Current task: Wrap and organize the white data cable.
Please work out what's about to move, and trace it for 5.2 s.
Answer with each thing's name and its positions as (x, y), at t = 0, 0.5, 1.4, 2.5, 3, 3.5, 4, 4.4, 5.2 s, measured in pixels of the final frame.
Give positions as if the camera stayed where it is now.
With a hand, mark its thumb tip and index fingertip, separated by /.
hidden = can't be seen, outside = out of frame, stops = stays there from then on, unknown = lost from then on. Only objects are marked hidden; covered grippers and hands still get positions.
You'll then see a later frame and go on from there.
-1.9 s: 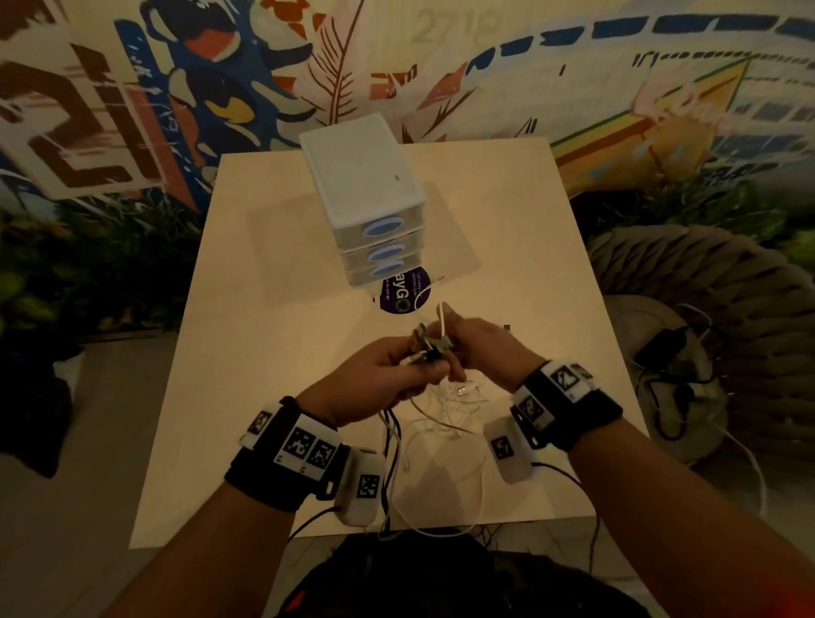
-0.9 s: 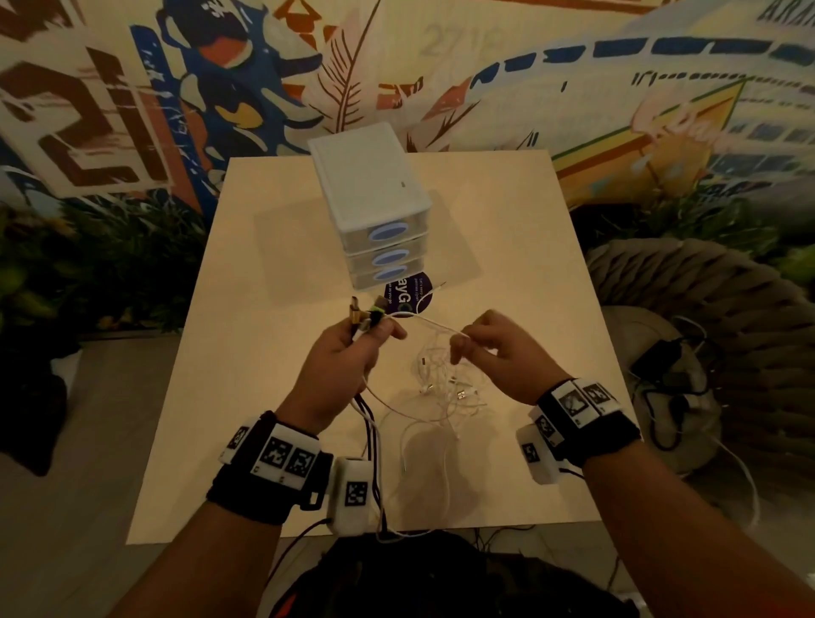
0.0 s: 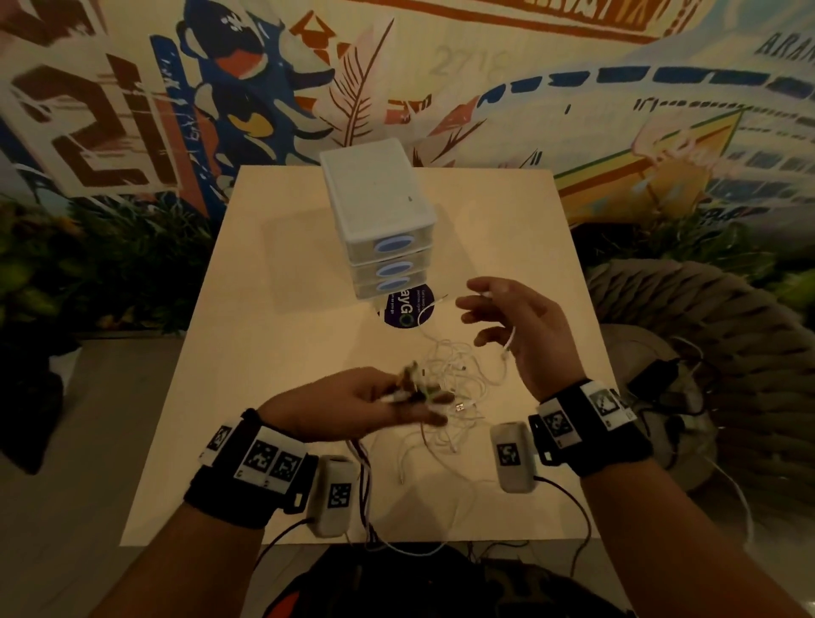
bundle of black and white data cables: (363, 459) (397, 418) (359, 398) (353, 416) (363, 401) (380, 399) (369, 424) (370, 438) (428, 403)
left hand: (435, 403)/(449, 405) (415, 311)/(428, 329) (314, 282)/(344, 303) (315, 279)/(327, 281) (298, 259)/(312, 263) (280, 234)/(295, 238) (295, 240)/(321, 266) (310, 257)/(339, 280) (428, 377)/(425, 392)
right hand: (499, 283)/(470, 287) (423, 324)/(428, 326) (488, 520)/(506, 558) (388, 474)/(407, 516) (447, 447)/(470, 475) (486, 478)/(505, 511) (451, 546)/(465, 560) (441, 554)/(462, 568) (480, 422)/(499, 465)

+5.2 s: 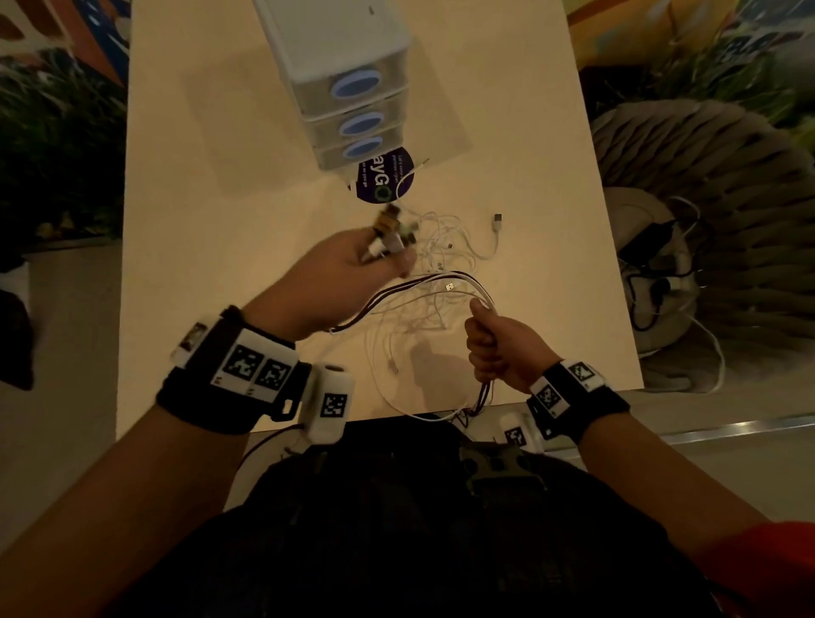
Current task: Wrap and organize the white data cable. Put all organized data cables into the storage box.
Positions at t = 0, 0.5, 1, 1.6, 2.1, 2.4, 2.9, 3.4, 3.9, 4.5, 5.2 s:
bundle of black and white data cables: (414, 280) (391, 339) (411, 346) (386, 320) (361, 295) (383, 280) (447, 297) (443, 300) (424, 305) (438, 306) (438, 313)
left hand: (412, 248)/(409, 267) (356, 270)/(346, 280) (393, 295)/(373, 306) (349, 226)/(360, 237) (255, 126)/(282, 142) (387, 191)/(373, 193) (445, 297)/(414, 293) (422, 285)/(402, 281) (398, 288)/(381, 288) (452, 320)/(436, 294) (430, 316)/(428, 312)
right hand: (472, 297)/(493, 338) (438, 367)/(469, 397) (441, 391)/(469, 406) (469, 337)/(482, 371) (496, 314)/(493, 353) (509, 274)/(505, 317) (477, 295)/(452, 318) (493, 373)/(467, 370) (533, 260)/(515, 281) (463, 172)/(442, 185) (455, 240)/(435, 270)

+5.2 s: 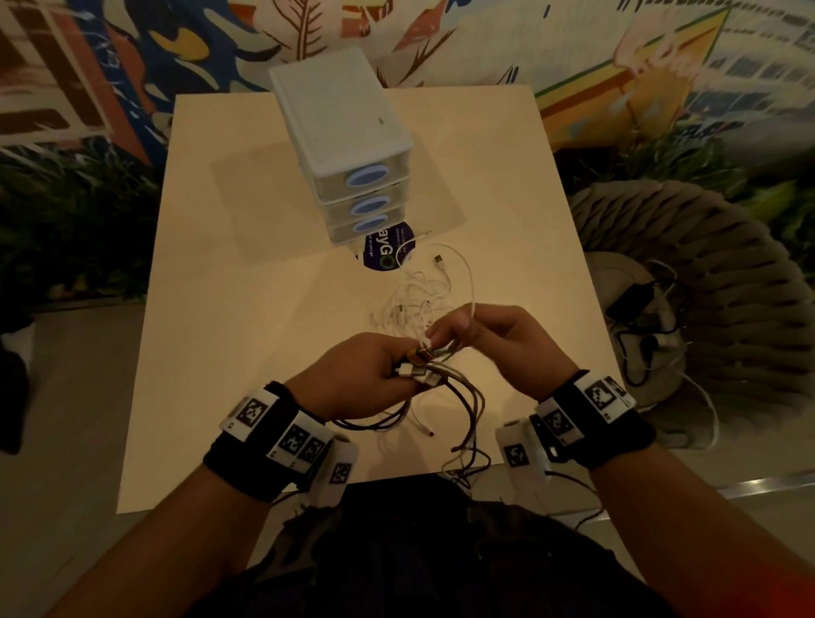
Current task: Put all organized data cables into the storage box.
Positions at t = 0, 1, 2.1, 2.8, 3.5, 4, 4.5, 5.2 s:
bundle of black and white data cables: (443, 375) (423, 400) (393, 382) (394, 360) (441, 391) (430, 360) (407, 347) (395, 360)
left hand: (436, 377)/(433, 374) (410, 397)/(396, 398) (399, 354)/(404, 331) (326, 158)/(361, 212) (477, 308)/(477, 293) (421, 205)/(463, 219) (404, 243)/(407, 234) (332, 200)/(319, 273)
right hand: (457, 310)/(441, 336) (506, 520)/(503, 526) (443, 400)/(478, 423) (478, 482)/(478, 455) (373, 202)/(337, 201) (389, 301)/(383, 222) (437, 355)/(464, 403) (484, 433)/(525, 448)

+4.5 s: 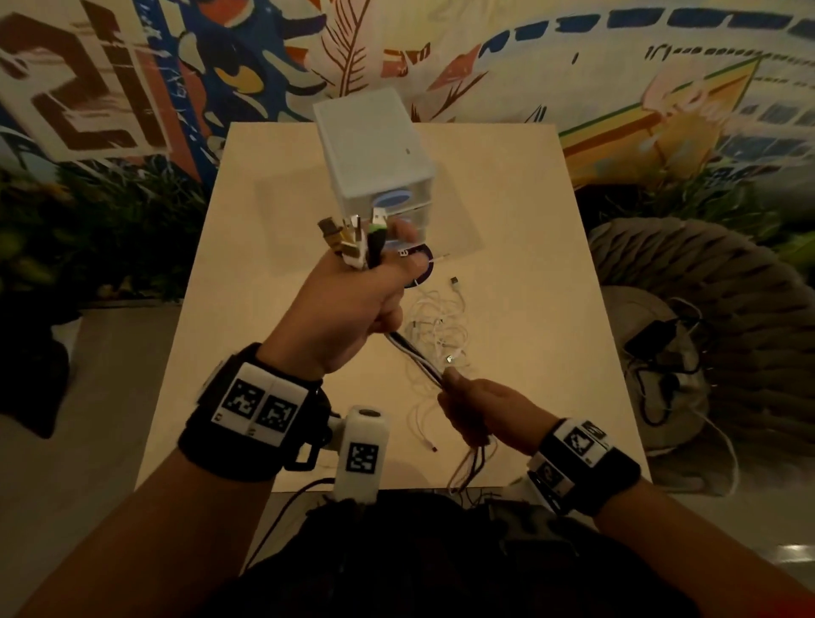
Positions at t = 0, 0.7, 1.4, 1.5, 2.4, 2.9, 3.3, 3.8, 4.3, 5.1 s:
bundle of black and white data cables: (411, 353) (401, 368) (396, 389) (390, 383) (386, 372) (399, 355) (397, 364) (391, 361) (385, 359) (376, 367)
white USB data cable: (448, 311) (448, 311) (448, 311) (449, 305) (448, 265) (446, 259) (444, 250) (427, 268) (399, 251) (380, 257)
tangled thin white cable: (437, 339) (437, 339) (437, 339) (437, 339) (450, 329) (450, 324) (450, 321) (445, 321) (429, 343) (437, 328)
left hand: (414, 257)/(417, 249) (353, 215)/(336, 277) (378, 274)/(353, 330) (374, 275)/(345, 334) (379, 276)/(393, 294) (416, 280)/(431, 273) (424, 295)/(418, 296) (405, 274)/(411, 289) (387, 288)/(396, 298) (375, 295)/(385, 306)
right hand: (440, 364)/(464, 414) (486, 452)/(526, 471) (462, 279)/(480, 289) (454, 287)/(476, 291) (494, 250)/(496, 257) (488, 242)/(488, 249) (490, 228)/(491, 231) (431, 234)/(434, 238) (441, 322)/(436, 314) (448, 312)/(448, 310)

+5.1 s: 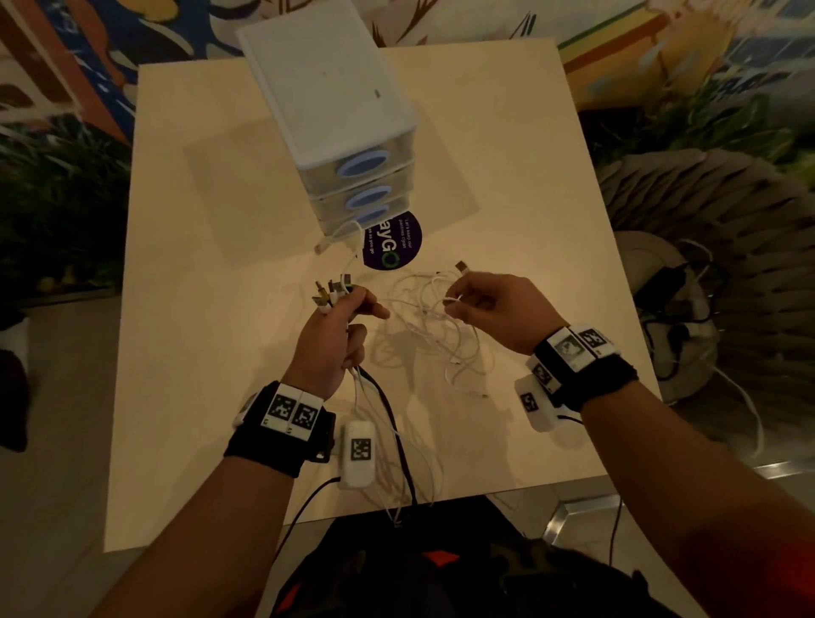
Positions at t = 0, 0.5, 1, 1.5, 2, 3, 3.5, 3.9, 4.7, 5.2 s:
bundle of black and white data cables: (368, 382) (369, 384) (356, 394) (374, 399) (356, 397) (382, 391) (380, 401) (390, 422) (394, 519) (386, 436)
white USB data cable: (357, 248) (356, 253) (374, 286) (396, 291) (422, 264) (420, 230) (428, 230) (466, 257) (515, 450) (490, 411)
tangled thin white cable: (436, 321) (432, 331) (421, 330) (430, 337) (450, 331) (446, 334) (441, 330) (469, 343) (485, 426) (485, 426)
left hand: (356, 292)/(370, 306) (353, 292)/(369, 307) (346, 293)/(354, 306) (405, 305)/(394, 319) (355, 311)/(353, 313) (390, 264)/(390, 297) (391, 273)/(390, 283) (417, 288)/(425, 319) (450, 443)/(490, 366) (409, 284)/(448, 280)
right hand: (449, 305)/(448, 302) (452, 303)/(449, 311) (437, 296)/(437, 299) (417, 294)/(409, 287) (477, 254)/(463, 257) (440, 278)/(445, 287) (452, 262)/(443, 280) (499, 322)/(488, 317) (563, 203)/(538, 213) (465, 276)/(446, 308)

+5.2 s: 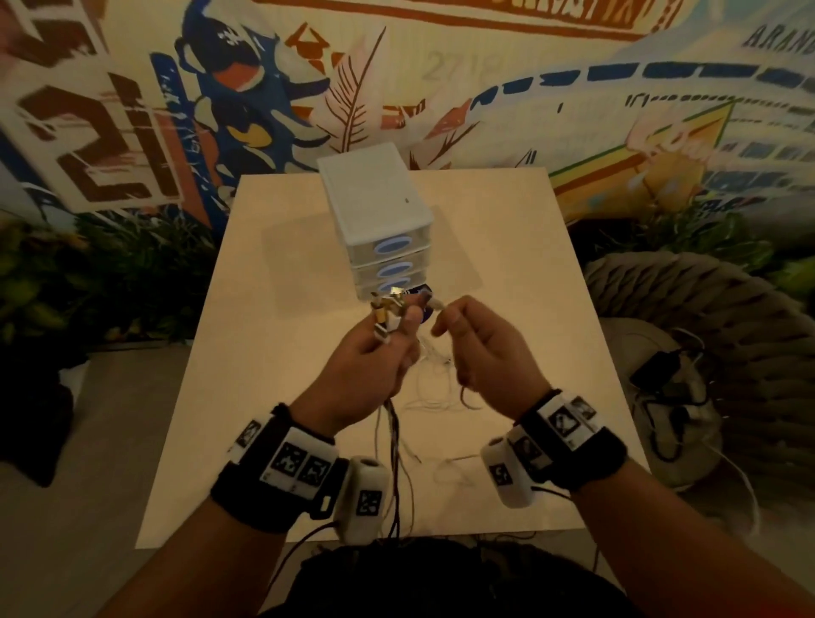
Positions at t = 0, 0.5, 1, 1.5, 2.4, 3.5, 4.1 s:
bundle of black and white data cables: (391, 414) (380, 379) (360, 365) (407, 399) (393, 391) (415, 417) (377, 355)
white USB data cable: (463, 398) (424, 338) (419, 411) hidden hidden hidden hidden
left hand: (414, 309)/(440, 309) (356, 260)/(378, 291) (317, 235)/(341, 266) (430, 303)/(378, 325) (331, 246)/(318, 295) unknown
right hand: (452, 309)/(439, 330) (454, 364)/(462, 400) (472, 496)/(482, 531) (453, 463)/(448, 406) (452, 490)/(493, 512) (345, 325)/(327, 326) (387, 364)/(388, 392)

